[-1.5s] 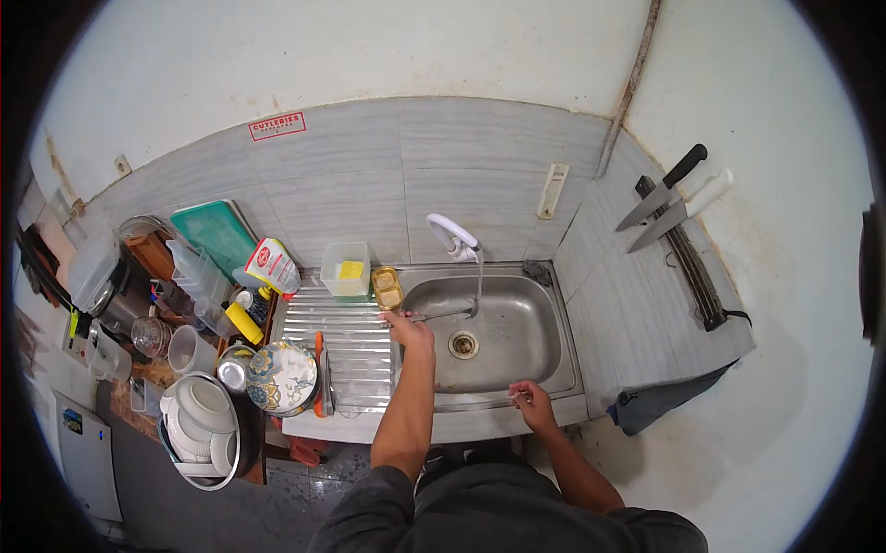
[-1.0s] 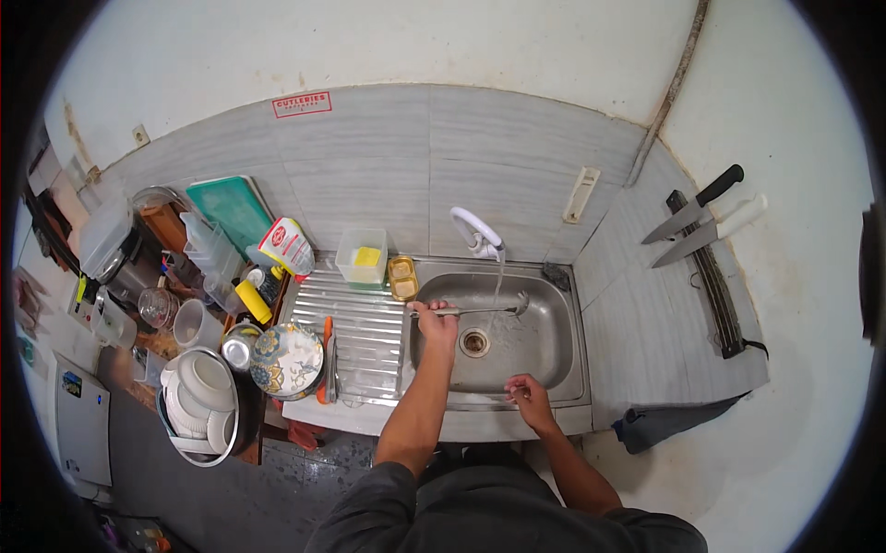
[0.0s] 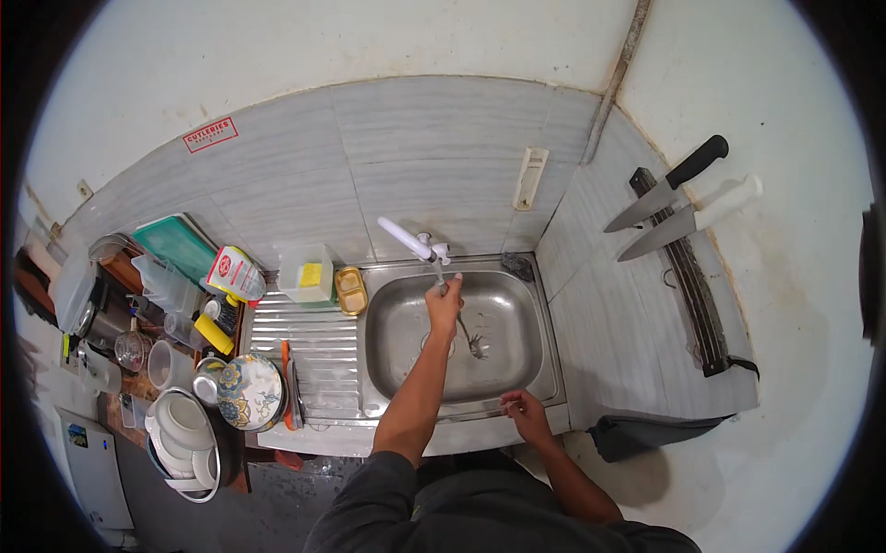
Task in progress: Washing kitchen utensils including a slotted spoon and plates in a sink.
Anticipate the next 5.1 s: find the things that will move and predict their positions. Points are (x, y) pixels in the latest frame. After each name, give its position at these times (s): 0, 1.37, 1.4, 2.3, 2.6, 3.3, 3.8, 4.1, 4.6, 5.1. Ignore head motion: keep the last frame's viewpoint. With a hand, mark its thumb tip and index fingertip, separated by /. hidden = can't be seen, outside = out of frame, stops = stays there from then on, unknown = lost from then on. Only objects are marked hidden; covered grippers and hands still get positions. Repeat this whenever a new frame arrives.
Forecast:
metal slotted pasta spoon: (461, 321) (430, 325) (423, 327) (461, 328) (483, 335) (421, 358) (392, 371) (445, 384) (461, 377) (522, 340)
left hand: (457, 274)/(453, 291) (348, 322)/(374, 333) (342, 330)/(369, 339) (394, 332)/(402, 328) (443, 288)/(449, 290) (350, 356)/(362, 355) (357, 368)/(370, 379) (473, 408)/(468, 401) (462, 444)/(468, 428) (477, 482)/(482, 480)
right hand: (507, 404)/(504, 398) (487, 313)/(482, 311) (481, 310)/(476, 308) (526, 297)/(517, 307) (543, 346)/(531, 349) (446, 243)/(436, 268) (492, 288)/(487, 292) (462, 366)/(442, 368) (473, 380)/(459, 383) (515, 354)/(493, 347)

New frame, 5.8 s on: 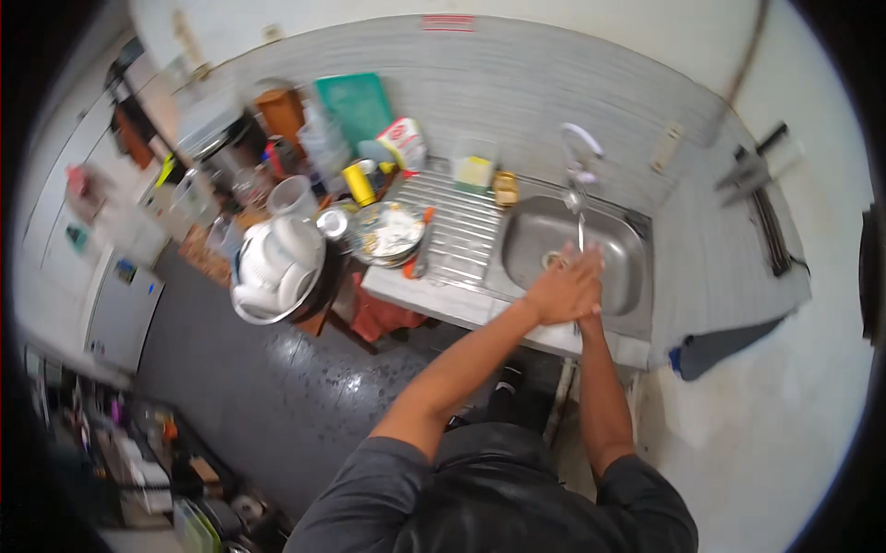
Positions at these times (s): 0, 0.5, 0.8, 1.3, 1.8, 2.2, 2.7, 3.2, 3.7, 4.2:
metal slotted pasta spoon: (580, 243) (543, 247) (501, 262) (216, 393) (166, 387) (160, 352) (149, 345) (135, 322) (123, 313) (110, 270)
left hand: (596, 310)/(598, 263) (582, 292)/(574, 258) (506, 331)/(498, 290) (280, 413)/(238, 401) (214, 403)/(186, 396) (186, 359)/(180, 354) (165, 349)/(163, 345) (141, 322)/(142, 319) (125, 310)/(130, 308) (113, 273)/(117, 273)
right hand: (570, 266)/(580, 251) (550, 275)/(561, 255) (504, 295)/(505, 297) (263, 397)/(278, 399) (213, 394)/(222, 395) (200, 365)/(207, 365) (190, 365)/(190, 360) (171, 347)/(170, 331) (157, 329)/(157, 328) (139, 290)/(139, 287)

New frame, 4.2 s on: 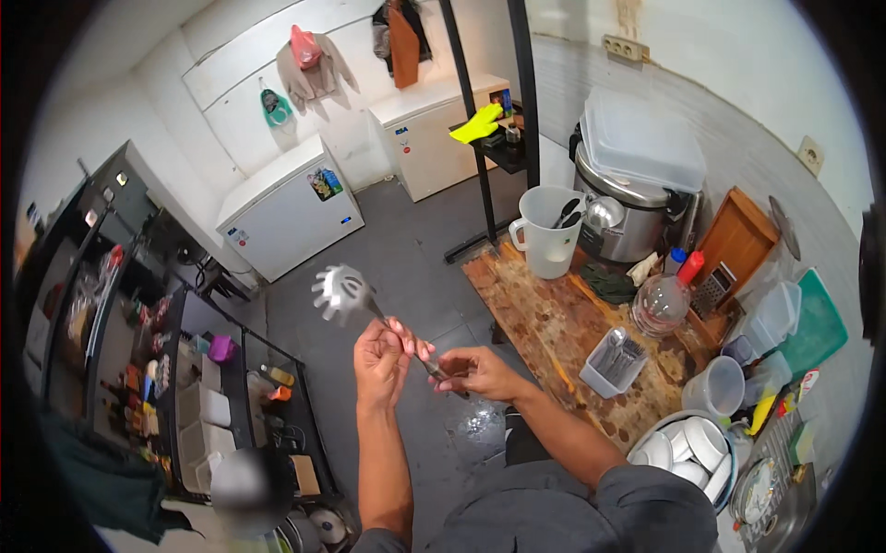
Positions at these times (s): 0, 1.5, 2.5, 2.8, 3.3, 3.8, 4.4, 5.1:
metal slotted pasta spoon: (392, 332) (546, 193) (571, 221) (575, 207) stops
left hand: (396, 337)/(399, 331) (553, 198)/(556, 203) (556, 227)/(582, 210) (534, 210)/(547, 194) (562, 409)/(599, 397) (526, 539)/(531, 527) outside outside
right hand: (440, 387)/(433, 369) (569, 182)/(573, 182) (574, 224)/(583, 227) (546, 240)/(554, 235) (508, 413)/(523, 408) (517, 551)/(507, 549) outside outside

